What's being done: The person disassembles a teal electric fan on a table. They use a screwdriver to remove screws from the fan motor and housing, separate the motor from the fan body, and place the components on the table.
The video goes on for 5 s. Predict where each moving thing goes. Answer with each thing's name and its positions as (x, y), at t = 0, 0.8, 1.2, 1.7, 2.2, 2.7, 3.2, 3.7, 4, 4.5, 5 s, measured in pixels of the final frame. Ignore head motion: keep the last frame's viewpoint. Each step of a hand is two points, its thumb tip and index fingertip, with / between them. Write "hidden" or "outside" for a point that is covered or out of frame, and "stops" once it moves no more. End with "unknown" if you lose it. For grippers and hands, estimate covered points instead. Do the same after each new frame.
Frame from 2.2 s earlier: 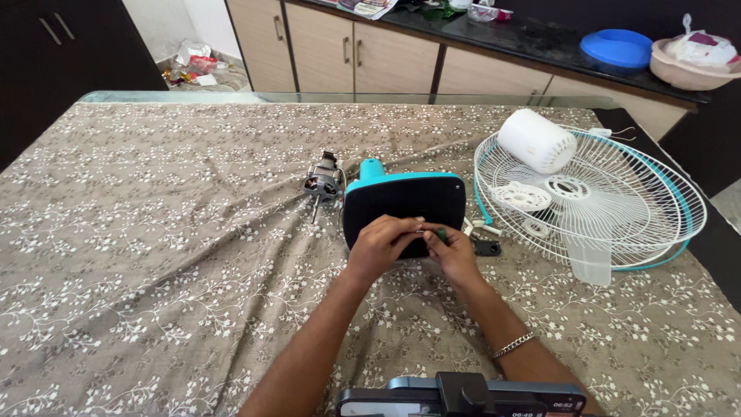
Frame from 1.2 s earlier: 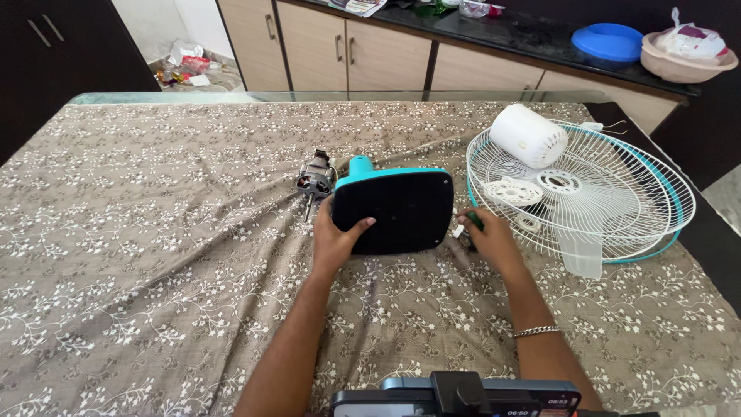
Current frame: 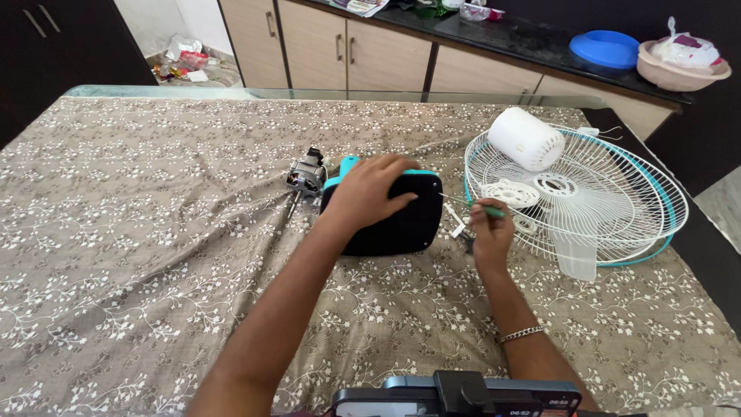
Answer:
green-handled screwdriver: (477, 206) (458, 223) (456, 224) (451, 221) (448, 211) (448, 208) (452, 212) (449, 212) (450, 206) stops
left hand: (412, 197)/(410, 165) (437, 198)/(430, 178) stops
right hand: (479, 209)/(476, 208) (448, 221)/(454, 214) (446, 222)/(451, 215) (443, 221)/(449, 210) (444, 227)/(446, 220) (444, 222)/(446, 216) (445, 226)/(444, 218) (443, 226)/(442, 221) (445, 219)/(447, 213) (443, 219)/(449, 207) (444, 224)/(444, 215)

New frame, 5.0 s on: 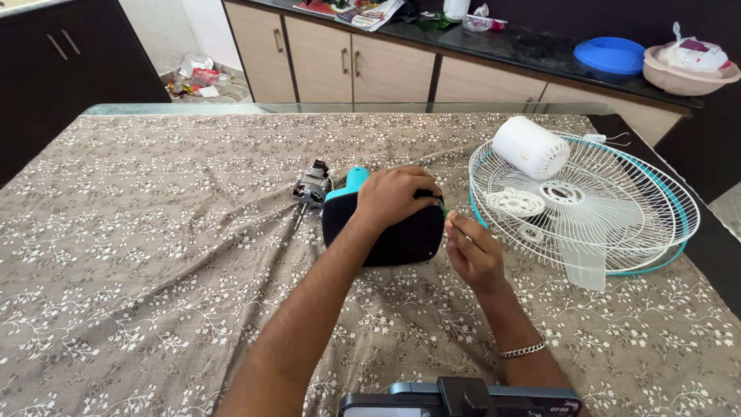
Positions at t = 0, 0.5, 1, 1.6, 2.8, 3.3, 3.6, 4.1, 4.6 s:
green-handled screwdriver: (448, 214) (450, 220) (449, 221) (447, 215) (484, 229) (478, 220) (475, 223) (466, 221) (460, 236)
left hand: (436, 203)/(436, 192) (437, 203)/(436, 192) (436, 204)/(437, 192) (436, 203)/(436, 192) (434, 202)/(438, 194) (435, 202)/(436, 194) (438, 202)/(432, 192) (448, 223)/(450, 219) (443, 248)/(435, 226)
right hand: (446, 233)/(445, 224) (444, 236)/(447, 227) (444, 236)/(445, 229) (446, 235)/(444, 226) (480, 226)/(474, 220) (470, 217)/(465, 214) (462, 215)/(461, 219) (461, 221)/(451, 220) (449, 244)/(447, 238)

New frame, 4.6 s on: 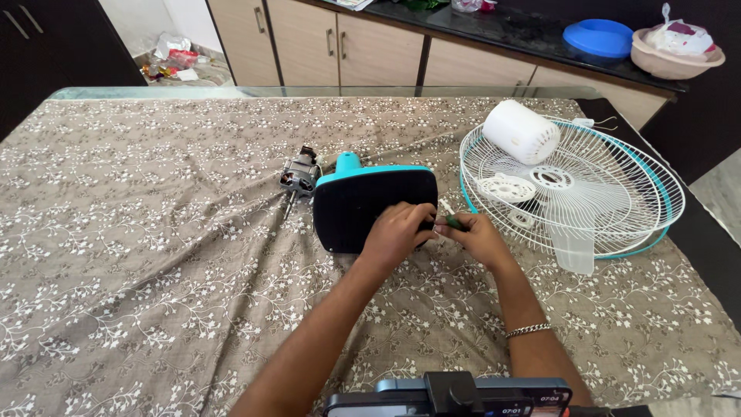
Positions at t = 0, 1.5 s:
teal fan base with black bottom: (374, 208) (376, 164)
green-handled screwdriver: (452, 222) (406, 216)
left hand: (436, 235)/(428, 212) (349, 205)/(350, 196)
right hand: (441, 230)/(439, 225) (402, 221)/(399, 214)

